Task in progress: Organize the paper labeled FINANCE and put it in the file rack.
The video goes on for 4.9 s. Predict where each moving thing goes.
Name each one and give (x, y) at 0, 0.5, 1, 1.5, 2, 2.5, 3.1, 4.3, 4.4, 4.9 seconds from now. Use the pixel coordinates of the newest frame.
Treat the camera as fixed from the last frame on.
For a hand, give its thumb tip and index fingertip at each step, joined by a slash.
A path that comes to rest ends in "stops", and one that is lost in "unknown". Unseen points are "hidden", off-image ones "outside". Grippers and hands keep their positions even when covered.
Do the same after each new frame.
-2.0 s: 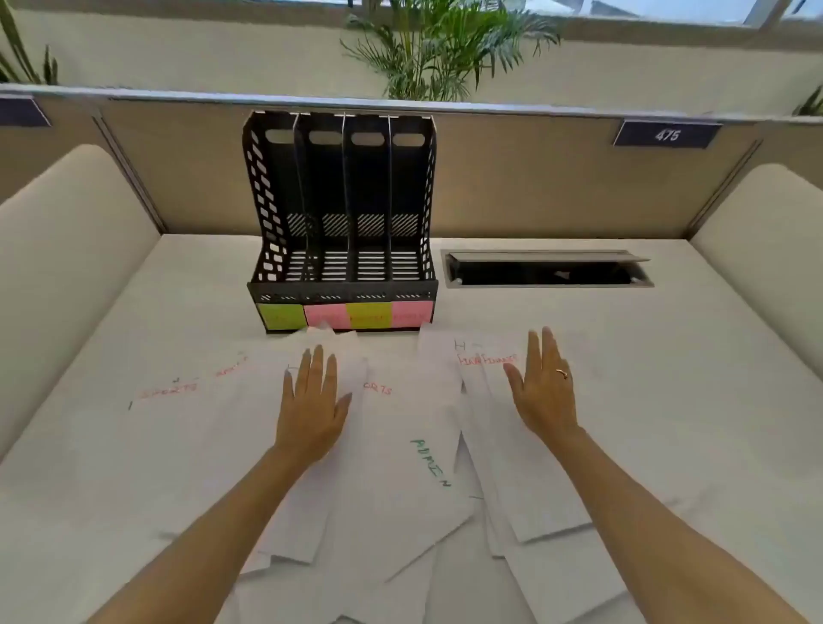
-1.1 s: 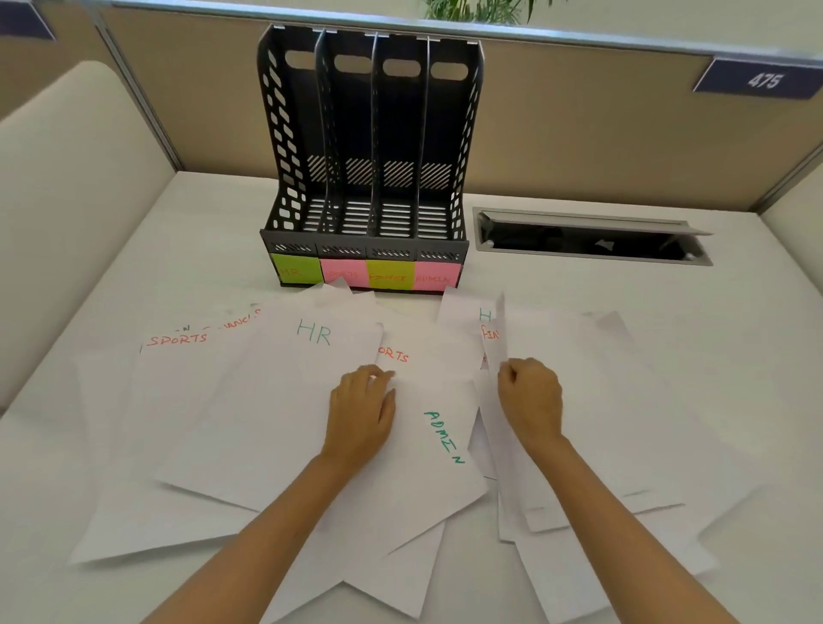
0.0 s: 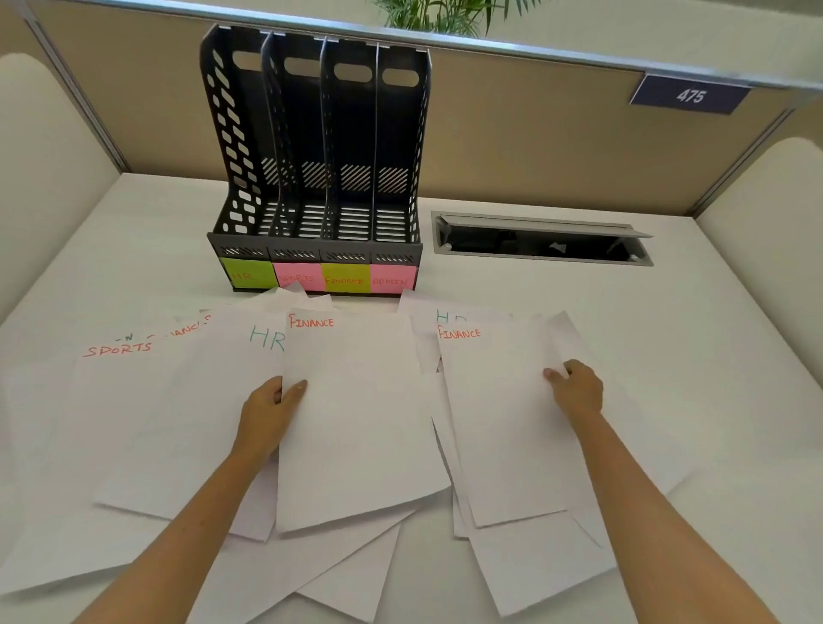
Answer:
white paper labeled FINANCE: (512, 418) (486, 370) (344, 415) (343, 413) (345, 410) (344, 408) (345, 405) (325, 419) stops
white paper labeled FINANCE: hidden hidden hidden hidden (487, 432) (488, 432) (484, 418) (407, 407) (407, 403) (427, 398)
white papers labeled ADMIN and SPORTS: (617, 457) (617, 457) (617, 457) (579, 433) (591, 439) (601, 438) (553, 429) (501, 384) (519, 388) (629, 427)
left hand: (303, 382)/(299, 400) (299, 380)/(297, 404) (304, 387)/(302, 387) (301, 386)/(302, 385) (301, 385)/(300, 384) (301, 385)/(302, 385) (302, 384)/(299, 382) (335, 361)/(336, 369) stops
right hand: (548, 370)/(560, 378) (535, 333)/(531, 351) (410, 377)/(407, 373) (474, 394)/(506, 370) (452, 379)/(464, 355) (458, 368)/(464, 370) (451, 327)/(449, 323) (361, 375)/(357, 360) (381, 372)/(378, 352) (484, 372)/(485, 354)

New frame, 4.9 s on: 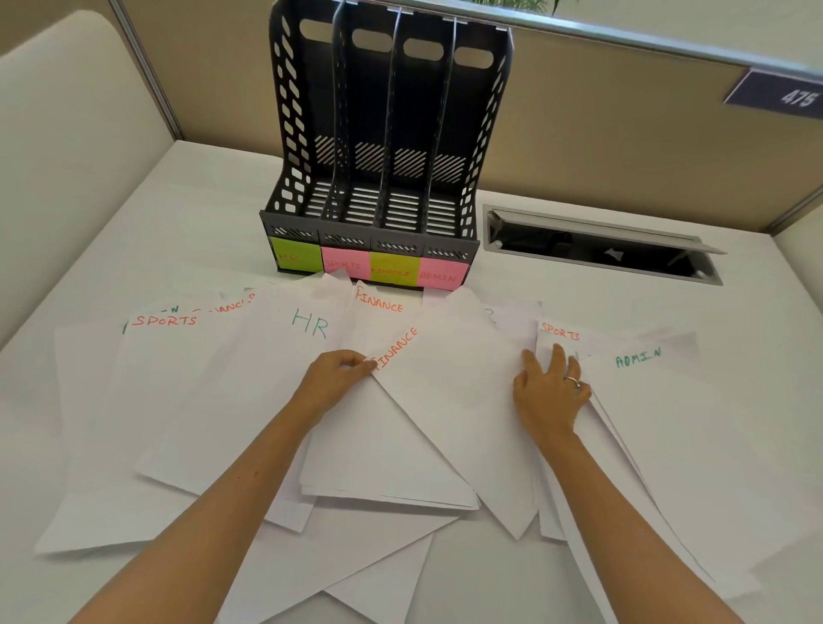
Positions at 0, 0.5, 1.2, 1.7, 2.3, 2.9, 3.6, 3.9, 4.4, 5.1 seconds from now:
white paper labeled FINANCE: (469, 405) (456, 395) (381, 393) (362, 373) (350, 392) (352, 391) (346, 390) (346, 407) hidden hidden
white paper labeled FINANCE: hidden hidden (233, 337) (233, 337) (233, 337) (218, 314) (186, 155) (245, 176) (346, 418) (380, 293)
white papers labeled ADMIN and SPORTS: (675, 457) (650, 455) stops
left hand: (375, 359)/(374, 369) (349, 349)/(355, 344) (322, 351)/(321, 355) (311, 354)/(314, 343) (211, 317)/(200, 301) (216, 271)/(211, 280) (7, 9)/(45, 31) outside (292, 306)/(298, 303) (331, 290)/(331, 274)
right hand: (530, 383)/(531, 364) (495, 336)/(498, 342) (447, 361)/(442, 360) (409, 357)/(417, 347) (386, 373)/(394, 370) (383, 371)/(390, 366) (383, 373)/(387, 367) (383, 374)/(389, 371) (398, 346)/(388, 371) (403, 288)/(411, 276)

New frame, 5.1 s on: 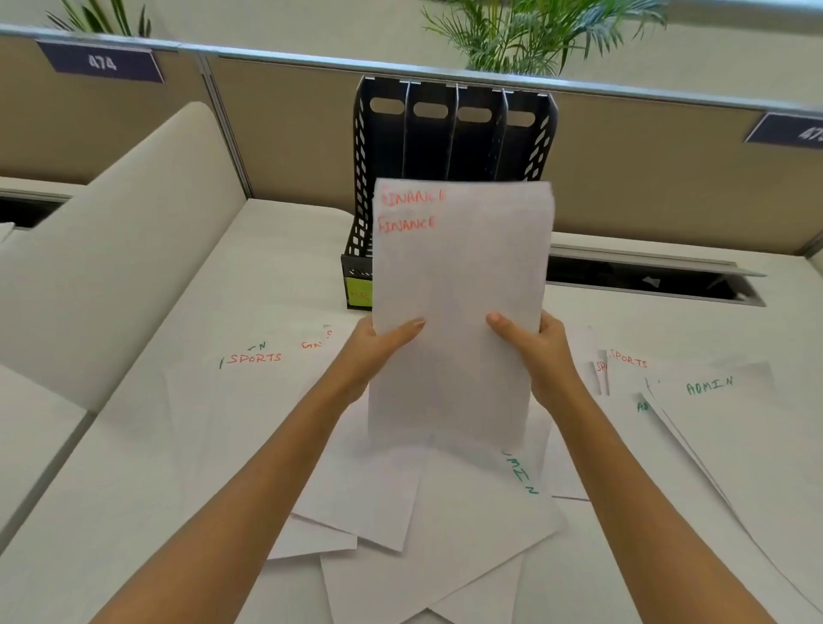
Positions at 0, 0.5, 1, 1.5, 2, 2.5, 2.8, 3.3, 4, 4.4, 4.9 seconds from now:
white paper labeled FINANCE: (457, 322) (438, 317) (426, 416) (421, 430) (429, 430) (427, 430) (426, 431) hidden hidden hidden hidden
white paper labeled FINANCE: (312, 350) (312, 350) (312, 350) (311, 352) (320, 322) (282, 209) (357, 178) (418, 420) (439, 366) (440, 308) (453, 314)
left hand: (426, 319)/(421, 306) (409, 330)/(407, 324) (309, 354)/(298, 345) (308, 338)/(307, 346) (280, 278)/(280, 283) (197, 115)/(207, 126) (196, 36)/(210, 55) (347, 301)/(351, 309) (402, 328)/(404, 322) (421, 310)/(416, 286) (408, 309)/(416, 308)
right hand: (490, 314)/(494, 304) (473, 342)/(481, 352) (456, 406)/(462, 393) (449, 414)/(454, 398) (452, 418)/(458, 403) (452, 420)/(458, 406) (451, 419)/(459, 407) (492, 378)/(464, 396) (476, 374)/(481, 353) (465, 336)/(478, 317) (522, 302)/(522, 307)

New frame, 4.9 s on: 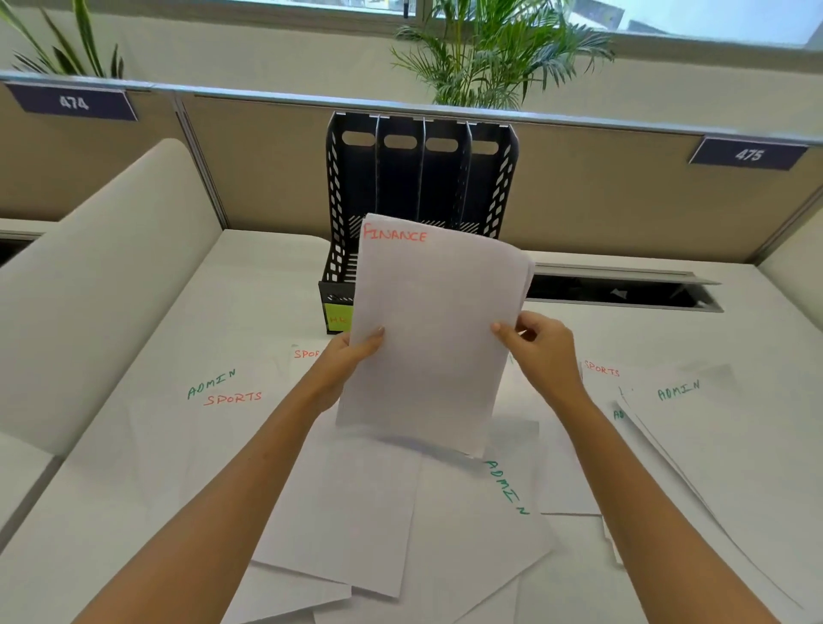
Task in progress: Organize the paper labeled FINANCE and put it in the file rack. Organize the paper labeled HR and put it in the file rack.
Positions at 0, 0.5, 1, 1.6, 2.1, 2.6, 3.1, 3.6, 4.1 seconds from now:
white paper labeled FINANCE: (431, 335) (488, 230) (460, 155) (452, 228) (422, 239) stops
white paper labeled HR: (345, 502) (345, 502) (345, 502) (345, 502) (345, 502) (372, 481) (454, 476) (473, 431) (466, 425)
white paper labeled HR: (566, 444) (566, 444) (566, 444) (566, 444) (566, 444) (566, 444) (566, 444) (562, 410) (554, 398)
left hand: (386, 332)/(394, 331) (380, 295)/(369, 260) (369, 312)/(361, 270) (366, 315)/(358, 272) (328, 378)/(297, 349) (331, 405)/(320, 415) (379, 421)/(365, 409) (373, 406)/(365, 426) (371, 407)/(363, 431)
right hand: (495, 320)/(496, 325) (548, 199)/(548, 211) (499, 153)/(495, 163) (469, 239)/(466, 256) (455, 343)/(456, 354) (431, 409)/(435, 405) (547, 393)/(540, 378) (543, 370)/(565, 340) (551, 340)/(556, 340)

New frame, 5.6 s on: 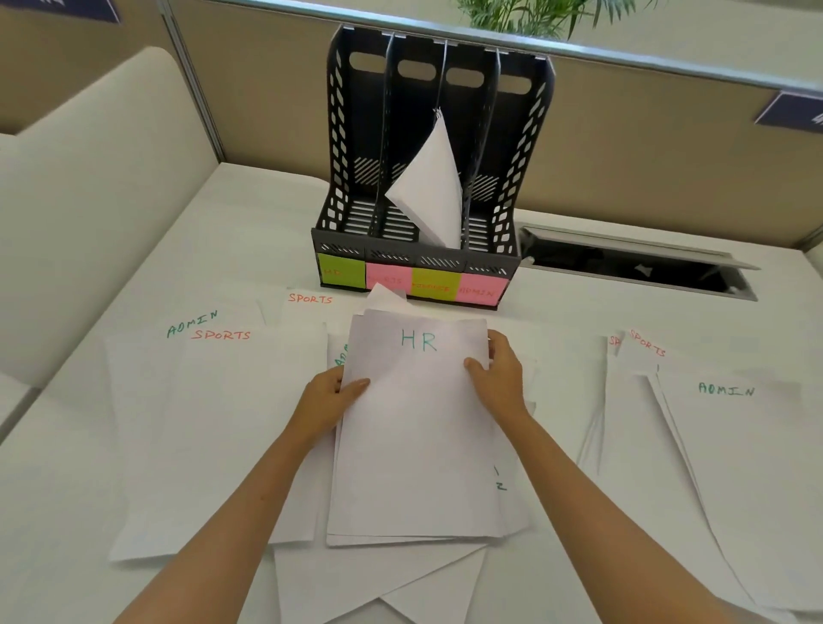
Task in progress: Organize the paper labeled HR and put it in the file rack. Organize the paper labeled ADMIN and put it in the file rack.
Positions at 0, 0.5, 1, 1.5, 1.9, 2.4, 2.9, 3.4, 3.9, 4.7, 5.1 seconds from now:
white paper labeled HR: (414, 425) (423, 368) (419, 312) (399, 253) (377, 67) (351, 114) (334, 166) stops
white paper labeled ADMIN: (144, 386) (144, 386) (144, 386) (144, 386) (144, 386) (144, 386) (144, 386) (144, 386) (142, 398) (282, 354) (279, 414)
white paper labeled SPORTS: (225, 437) (225, 437) (225, 437) (225, 437) (225, 437) (225, 437) (225, 437) (225, 437) (246, 406) (255, 483) (220, 411)
left hand: (368, 378)/(368, 375) (394, 328)/(390, 312) (387, 311)/(388, 288) (355, 230)/(361, 225) (305, 271)/(316, 221) (302, 278)/(314, 222) (299, 286)/(300, 228) (179, 370)/(116, 343) (97, 380)/(94, 392) (211, 335)/(200, 335) (228, 378)/(230, 381)
right hand: (469, 361)/(482, 335) (453, 342)/(459, 332) (451, 305)/(454, 298) (477, 191)/(479, 206) (458, 8)/(441, 19) (383, 84)/(380, 105) (356, 180)/(383, 169) (320, 351)/(342, 341) (319, 355)/(319, 357) (349, 397)/(345, 382) (426, 336)/(437, 310)

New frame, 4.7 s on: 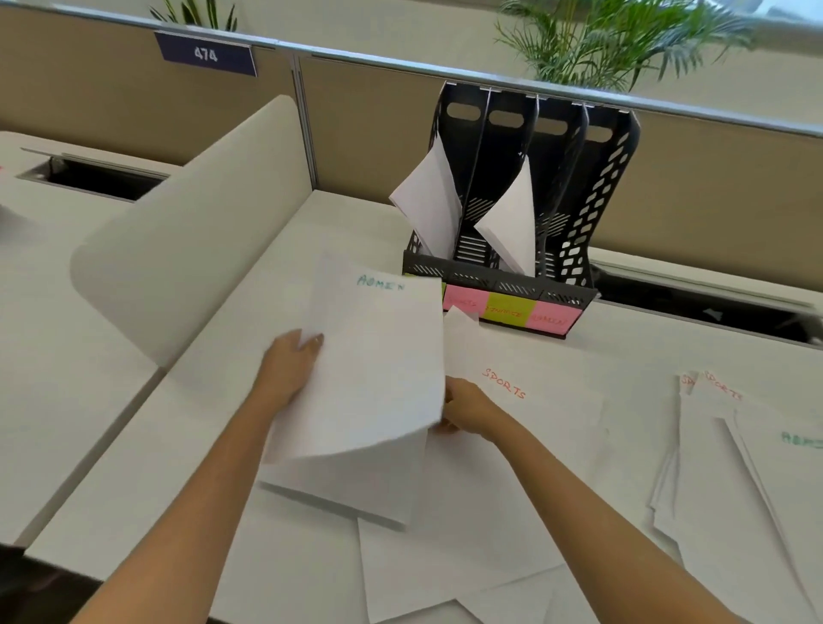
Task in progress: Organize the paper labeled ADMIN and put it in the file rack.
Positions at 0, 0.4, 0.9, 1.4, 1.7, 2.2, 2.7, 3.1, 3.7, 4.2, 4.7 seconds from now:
white paper labeled ADMIN: (366, 360) (356, 417) (355, 407) (380, 391) (354, 396) hidden hidden hidden hidden hidden hidden
white paper labeled ADMIN: (469, 347) (469, 347) (504, 344) (554, 261) (455, 387) (436, 425) (438, 427) (433, 423) (406, 437) hidden hidden
white paper labeled ADMIN: (463, 515) (463, 515) (463, 515) (463, 515) (463, 515) (463, 515) (478, 544) (612, 395) (533, 391) (500, 402) (575, 428)
white paper labeled SPORTS: (354, 470) (327, 398) stops
left hand: (318, 336)/(304, 336) (323, 377)/(321, 380) (319, 374)/(318, 380) (338, 360)/(343, 366) (358, 348)/(370, 358) (393, 401)/(387, 392) (393, 397)/(389, 394) (385, 395)/(386, 392) (430, 369)/(437, 375) (472, 341)/(486, 352) (564, 401)/(545, 389)
right hand: (429, 405)/(423, 392) (500, 357)/(511, 333) (511, 319)/(508, 316) (645, 224)/(633, 226) (520, 344)/(516, 326) (540, 428)/(557, 413) (561, 477)/(570, 488) (724, 356)/(713, 346) (622, 298)/(613, 296) (589, 305)/(594, 313) (650, 331)/(651, 334)

